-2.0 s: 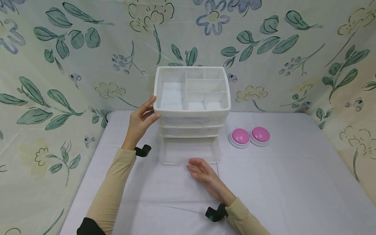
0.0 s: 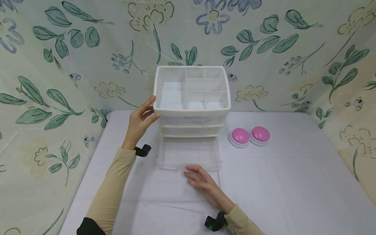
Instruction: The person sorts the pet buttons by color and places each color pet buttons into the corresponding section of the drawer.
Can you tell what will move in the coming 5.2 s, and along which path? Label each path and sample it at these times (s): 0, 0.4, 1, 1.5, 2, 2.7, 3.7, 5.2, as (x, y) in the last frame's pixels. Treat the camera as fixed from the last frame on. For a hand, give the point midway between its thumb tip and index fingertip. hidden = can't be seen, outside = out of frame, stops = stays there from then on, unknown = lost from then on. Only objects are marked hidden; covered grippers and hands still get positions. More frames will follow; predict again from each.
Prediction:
pink pet button with white base: (240, 137) (240, 137) (240, 137) (240, 137) (240, 137) (240, 137) (239, 139) (219, 142)
right hand: (192, 176) (192, 178) (202, 171) (234, 146) (247, 137) (248, 136) (244, 138) (224, 141)

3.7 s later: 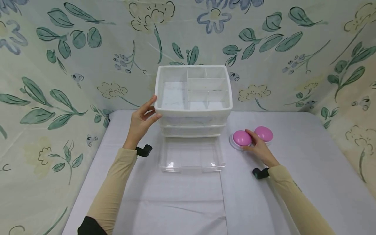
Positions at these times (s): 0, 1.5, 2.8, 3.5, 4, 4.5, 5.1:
pink pet button with white base: (241, 139) (221, 143) (177, 152) (175, 155) stops
right hand: (247, 138) (226, 142) (180, 151) (178, 154) (181, 151) (194, 146) (224, 139)

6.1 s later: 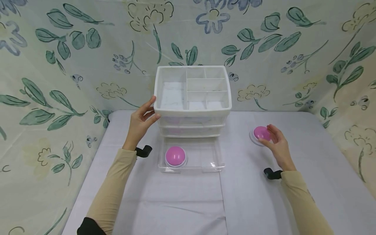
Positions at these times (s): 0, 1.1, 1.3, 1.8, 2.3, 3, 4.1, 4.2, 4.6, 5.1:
pink pet button with white base: (261, 135) (262, 136) (262, 136) (261, 136) (260, 134) (242, 136) (209, 147) (207, 147) (204, 150) (202, 153)
right hand: (269, 132) (269, 132) (268, 132) (267, 134) (266, 132) (247, 134) (213, 145) (212, 146) (207, 150) (206, 151)

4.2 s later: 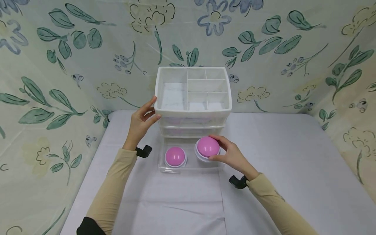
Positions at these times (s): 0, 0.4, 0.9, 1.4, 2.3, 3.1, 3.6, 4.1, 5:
clear plastic drawer: (192, 155) (192, 155) (192, 155) (192, 155) (192, 155) (192, 155) (191, 152) (191, 149) (191, 140)
pink pet button with white base: (176, 157) (176, 157) (176, 157) (176, 157) (176, 157) (176, 157) (176, 152) (176, 148) (177, 140)
pink pet button with white base: (207, 148) (204, 151) (202, 154) (199, 155) (199, 155) (199, 155) (198, 152) (198, 148) (197, 140)
right hand: (212, 147) (207, 151) (206, 152) (207, 150) (198, 170) (193, 181) unknown

